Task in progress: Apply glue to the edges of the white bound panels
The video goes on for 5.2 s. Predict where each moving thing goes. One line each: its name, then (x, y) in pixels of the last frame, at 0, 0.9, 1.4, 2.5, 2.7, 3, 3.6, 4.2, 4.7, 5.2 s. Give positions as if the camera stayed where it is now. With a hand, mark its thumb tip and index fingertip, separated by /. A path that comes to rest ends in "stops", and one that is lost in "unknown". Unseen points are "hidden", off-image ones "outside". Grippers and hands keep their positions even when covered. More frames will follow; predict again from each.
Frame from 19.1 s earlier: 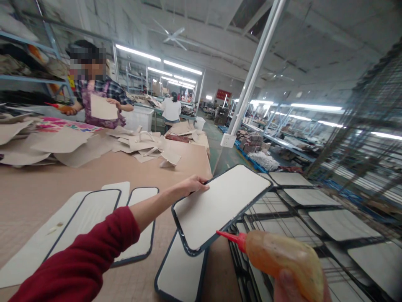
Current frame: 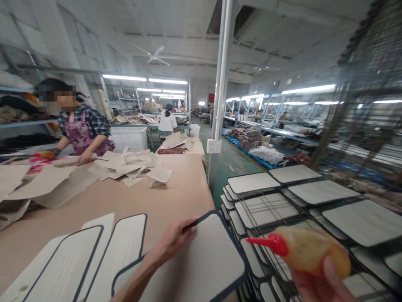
glue squeeze bottle with red nozzle: hidden (262, 219) (272, 251) (297, 264) (312, 259) (312, 265) (318, 264) (317, 273) (307, 286) (308, 297)
white panel with dark binding: (192, 267) (155, 246) (151, 266) (152, 251) (153, 250) (155, 244) (157, 247) (158, 247) (154, 246) (152, 241)
left hand: (195, 230)/(202, 226) (185, 251)/(191, 260) (189, 271)/(195, 288) (184, 247)/(199, 249) (185, 244)/(198, 245) (190, 235)/(200, 237) (195, 227)/(202, 234) (195, 225)/(203, 230) (194, 222)/(201, 228) (191, 220)/(198, 222)

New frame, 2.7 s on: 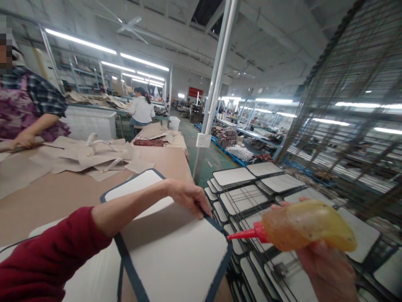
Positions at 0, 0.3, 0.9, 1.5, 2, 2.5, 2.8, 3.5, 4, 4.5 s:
glue squeeze bottle with red nozzle: (301, 226) (303, 230) (305, 229) (302, 236) (301, 245) (300, 252) (302, 253) (306, 255) (302, 245) (295, 244)
white panel with dark binding: (167, 242) (167, 236) (169, 239) (170, 239) (166, 238) (163, 233) (163, 229) (159, 225) (163, 234) (165, 241)
left hand: (204, 230)/(209, 231) (206, 222)/(209, 224) (208, 215)/(210, 221) (208, 213)/(210, 218) (206, 210)/(209, 215) (203, 209)/(206, 210) (201, 203)/(205, 207) (197, 191)/(197, 196) stops
right hand: (313, 235)/(308, 205) (315, 234)/(309, 207) (318, 232)/(318, 207) (313, 239)/(312, 212) (315, 250)/(298, 216) (313, 262)/(302, 225) (314, 264)/(303, 227) (303, 260)/(317, 241) (299, 246)/(316, 235) (294, 243)/(310, 242)

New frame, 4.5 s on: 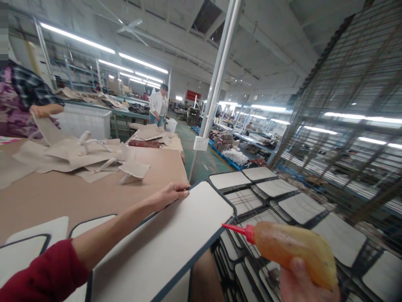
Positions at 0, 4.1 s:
white panel with dark binding: (160, 247) (183, 203)
left hand: (194, 196)/(195, 197) (172, 170)/(173, 172)

